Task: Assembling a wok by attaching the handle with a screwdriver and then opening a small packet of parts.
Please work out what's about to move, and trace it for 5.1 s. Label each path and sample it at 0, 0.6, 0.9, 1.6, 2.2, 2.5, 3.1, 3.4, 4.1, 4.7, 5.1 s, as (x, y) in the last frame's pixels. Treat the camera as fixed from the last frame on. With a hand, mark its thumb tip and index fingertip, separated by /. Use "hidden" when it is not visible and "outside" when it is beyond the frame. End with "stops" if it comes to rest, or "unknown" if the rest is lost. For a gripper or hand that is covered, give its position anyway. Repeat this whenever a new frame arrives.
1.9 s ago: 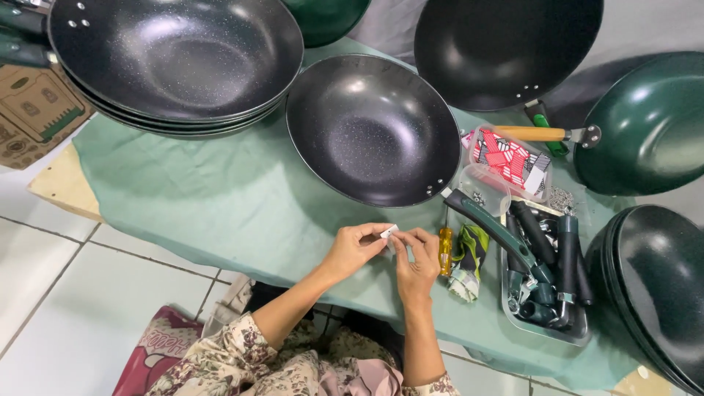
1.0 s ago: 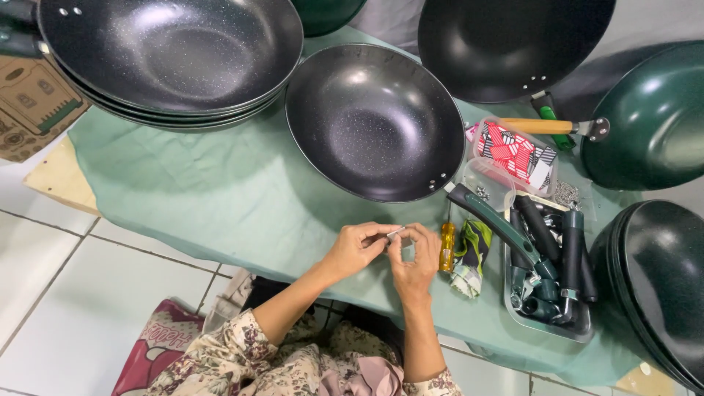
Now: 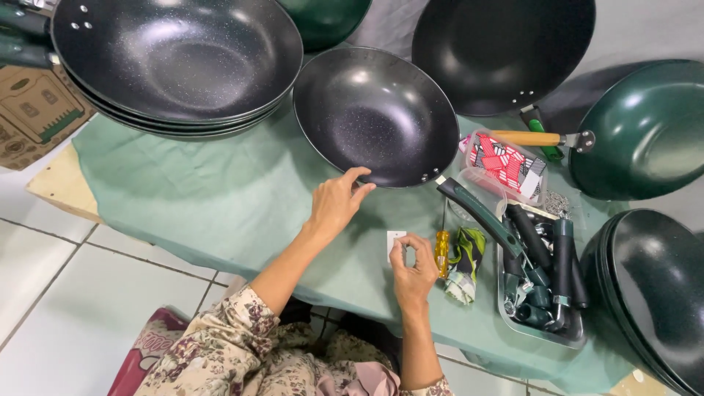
small red and white tag: (395, 241) (397, 244) (395, 243) (391, 244) (394, 250) (395, 258) (398, 261) (402, 261) hidden hidden hidden
left hand: (371, 186)/(368, 173) (395, 236)/(402, 233) (396, 239)/(402, 233) (395, 240)/(402, 238) (402, 246)/(402, 247) (404, 249)/(404, 250) (407, 245)/(410, 241) (409, 245)/(410, 240) (440, 229)/(432, 229) (493, 246)/(481, 245) (487, 250)/(478, 250)
right hand: (400, 240)/(400, 239) (402, 241)/(405, 243) (402, 239)/(405, 241) (401, 242)/(404, 241) (408, 245)/(409, 244) (413, 248)/(415, 247) (416, 248)/(416, 246) (414, 248)/(423, 246) (440, 243)/(442, 242) (498, 252)/(500, 247) (495, 243)/(495, 242)

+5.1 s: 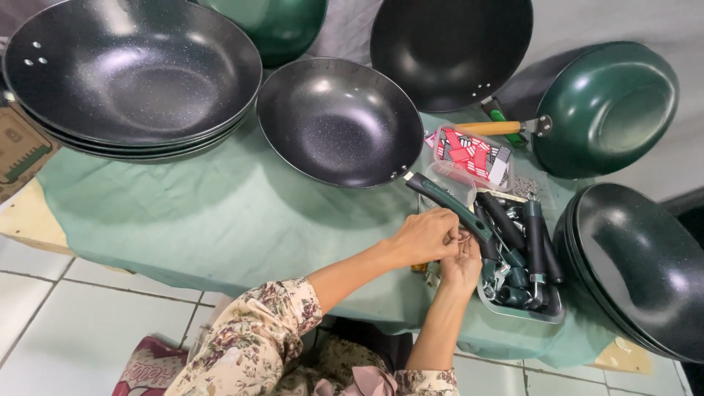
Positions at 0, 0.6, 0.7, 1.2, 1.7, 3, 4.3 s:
small red and white tag: hidden hidden hidden hidden hidden (459, 256) (419, 283)
left hand: (454, 239)/(445, 240) (460, 235)/(456, 235) (463, 241)/(458, 237) (460, 246)/(455, 243) (465, 247)/(463, 244) (470, 230)/(460, 231) (439, 255)/(434, 256)
right hand: (468, 233)/(468, 231) (470, 241)/(476, 233) (470, 241)/(476, 241) (470, 239)/(468, 238) (474, 238)/(483, 232) (474, 231)/(478, 229) (451, 256)/(451, 253)

